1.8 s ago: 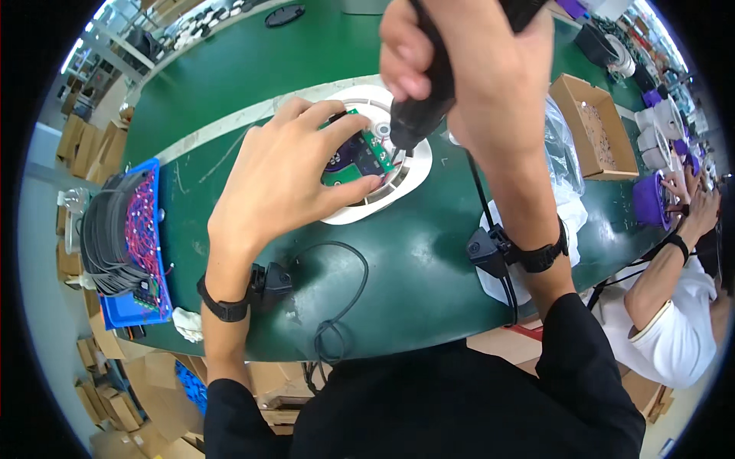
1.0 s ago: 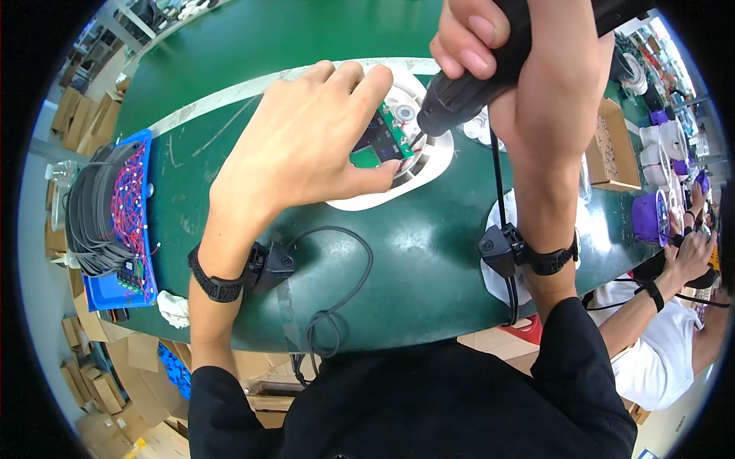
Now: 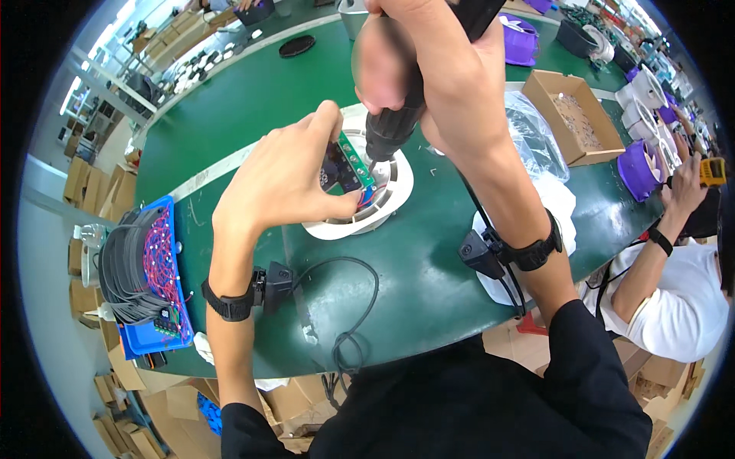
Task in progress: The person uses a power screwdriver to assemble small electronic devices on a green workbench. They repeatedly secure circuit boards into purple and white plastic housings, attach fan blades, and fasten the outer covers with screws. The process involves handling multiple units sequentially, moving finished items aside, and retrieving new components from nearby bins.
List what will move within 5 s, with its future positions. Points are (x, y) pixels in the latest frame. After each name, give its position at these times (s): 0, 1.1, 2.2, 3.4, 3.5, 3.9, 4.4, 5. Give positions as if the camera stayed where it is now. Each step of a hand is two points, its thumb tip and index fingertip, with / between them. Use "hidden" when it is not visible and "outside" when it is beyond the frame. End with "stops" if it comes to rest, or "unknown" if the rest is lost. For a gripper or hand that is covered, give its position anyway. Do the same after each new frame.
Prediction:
black power screwdriver: (423, 75) (466, 126) hidden (484, 136) (513, 112) (548, 32) (468, 51) (456, 80)
white plastic fan housing: (358, 174) (360, 165) (360, 165) (334, 141) (319, 137) (374, 159) stops
green circuit board: (347, 166) (358, 98) (366, 71) (321, 125) hidden hidden hidden hidden
blue battery pack: (366, 195) (366, 195) (232, 215) hidden hidden hidden hidden hidden
left hand: (355, 194)/(330, 138) (349, 141)/(307, 93) (206, 144)/(220, 194) (344, 152)/(336, 122) (288, 135)/(291, 121) (299, 163)/(294, 140) (390, 179)/(387, 109) (388, 178)/(397, 108)
right hand: outside/(366, 14) (348, 120)/(347, 120) (379, 74)/(372, 78) (462, 135)/(474, 134) (486, 104)/(477, 102) (509, 17)/(479, 16) outside/(463, 27) outside/(437, 32)

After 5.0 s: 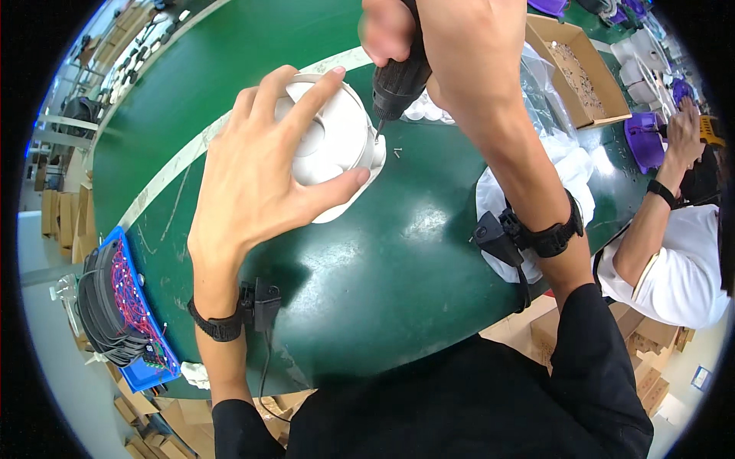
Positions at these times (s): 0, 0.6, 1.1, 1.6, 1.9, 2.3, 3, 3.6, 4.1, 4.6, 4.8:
black power screwdriver: (416, 40) (388, 60) (388, 15) (380, 0) (356, 24) (281, 82) (316, 81) (343, 36) (312, 38) (273, 67) (276, 97)
white plastic fan housing: (327, 143) (327, 144) (328, 141) (323, 144) (285, 178) (314, 161) (314, 164) (314, 161) (316, 161) (299, 160) (304, 160)
left hand: (338, 173)/(338, 77) (338, 171)/(332, 78) (343, 171)/(325, 84) (337, 172)/(314, 74) (299, 192)/(289, 81) (318, 188)/(309, 86) (315, 186)/(306, 85) (326, 186)/(312, 91) (320, 184)/(304, 91) (304, 195)/(289, 84) (302, 194)/(291, 84)

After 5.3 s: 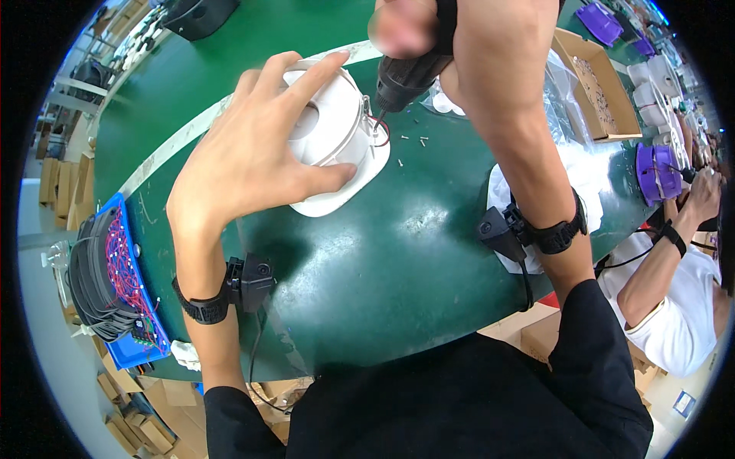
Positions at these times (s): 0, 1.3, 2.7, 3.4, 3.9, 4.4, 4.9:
black power screwdriver: (436, 34) (470, 16) (417, 40) (446, 25) (470, 10) (572, 8) (605, 79)
white plastic fan housing: (328, 138) (324, 134) (327, 132) (325, 128) (325, 128) (305, 122) (315, 30)
left hand: (327, 168)/(332, 62) (331, 165)/(339, 59) (337, 164)/(336, 65) (341, 167)/(336, 64) (342, 167)/(344, 55) (296, 183)/(257, 72) (327, 70)/(267, 38)

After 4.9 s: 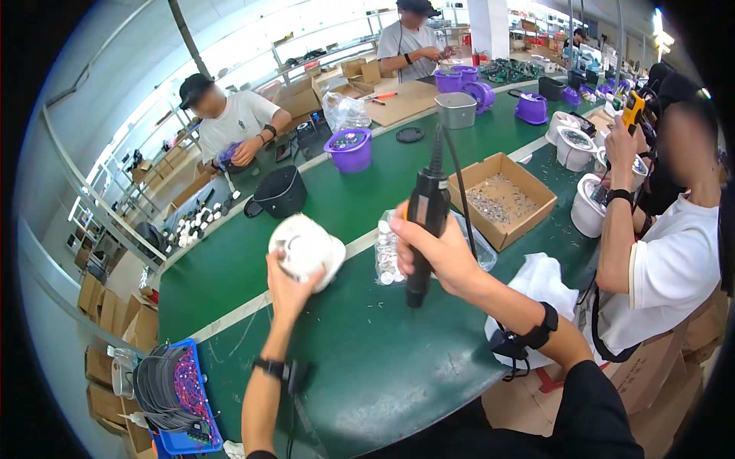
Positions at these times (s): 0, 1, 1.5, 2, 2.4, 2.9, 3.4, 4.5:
black power screwdriver: (426, 229) (451, 237) (452, 242) (415, 183) (344, 222) (316, 251) (339, 258) (338, 266)
white plastic fan housing: (305, 252) (307, 214) stops
purple plastic fan housing: (349, 149) (356, 144) (380, 150) (324, 176) (300, 324) (299, 330) (334, 326) (343, 328)
green circuit board with round display: (348, 140) (354, 138) (384, 139) (316, 175) (291, 326) (292, 327) (319, 329) (329, 330)
left hand: (321, 271)/(283, 253) (371, 158)/(339, 133) (394, 154)/(377, 130) (335, 209)/(302, 138) (321, 352)/(275, 304) (305, 370)/(296, 343) (345, 367)/(304, 296) (349, 373)/(317, 299)
right hand: (392, 224)/(396, 223) (441, 224)/(435, 231) (439, 235)/(432, 240) (401, 174)/(397, 185) (296, 192)/(313, 197) (280, 241)/(289, 245) (306, 182)/(303, 207) (291, 201)/(283, 209)

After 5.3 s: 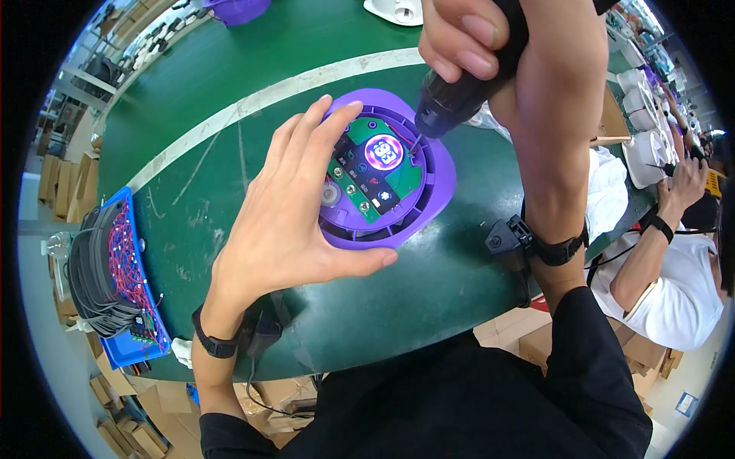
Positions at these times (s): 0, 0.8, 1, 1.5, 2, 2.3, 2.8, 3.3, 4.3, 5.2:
black power screwdriver: (500, 48) (542, 19) (552, 20) (586, 30) (555, 48) (485, 54) (463, 48) (429, 49) (556, 85) (501, 98)
purple plastic fan housing: (381, 170) (375, 179) (376, 184) (376, 184) (400, 196) (403, 194) (402, 192) (401, 191) (406, 191) (390, 208)
green circuit board with round display: (374, 168) (374, 175) (384, 184) (370, 187) (394, 191) (404, 188) (402, 188) (400, 186) (408, 186) (396, 217)
left hand: (370, 248)/(352, 105) (368, 230)/(377, 131) (403, 183)/(404, 156) (395, 145)/(405, 126) (386, 259)/(365, 99) (387, 240)/(368, 93) (389, 240)/(361, 109) (390, 238)/(362, 109) (396, 222)/(382, 136) (404, 255)/(430, 162)

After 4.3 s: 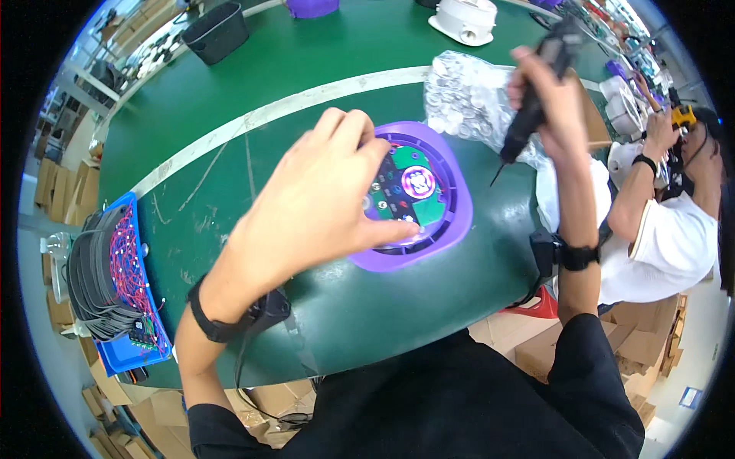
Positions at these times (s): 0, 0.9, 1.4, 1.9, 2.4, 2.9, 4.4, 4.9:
black power screwdriver: (537, 98) (488, 112) (488, 112) (488, 112) (488, 112) (487, 121) (496, 74) (496, 73)
purple plastic fan housing: (404, 195) (391, 209) (391, 209) (391, 209) (391, 209) (384, 175) (397, 129) (396, 129)
green circuit board with round display: (407, 189) (397, 216) (409, 195) (410, 195) (410, 195) hidden hidden hidden
blue battery pack: hidden hidden (499, 184) (269, 401) hidden hidden hidden hidden
left hand: (396, 223)/(383, 146) (403, 254)/(426, 168) (411, 237)/(431, 132) (268, 420)/(281, 401) (196, 395)/(178, 390) (352, 182)/(346, 143) (392, 154)/(403, 81) (392, 153)/(405, 81)
right hand: (524, 53)/(520, 68) (417, 204)/(420, 202) (553, 143)/(539, 138) (529, 228)/(507, 210) (532, 138)/(536, 140) (467, 123)/(481, 128) outside/(499, 8) outside/(502, 7)

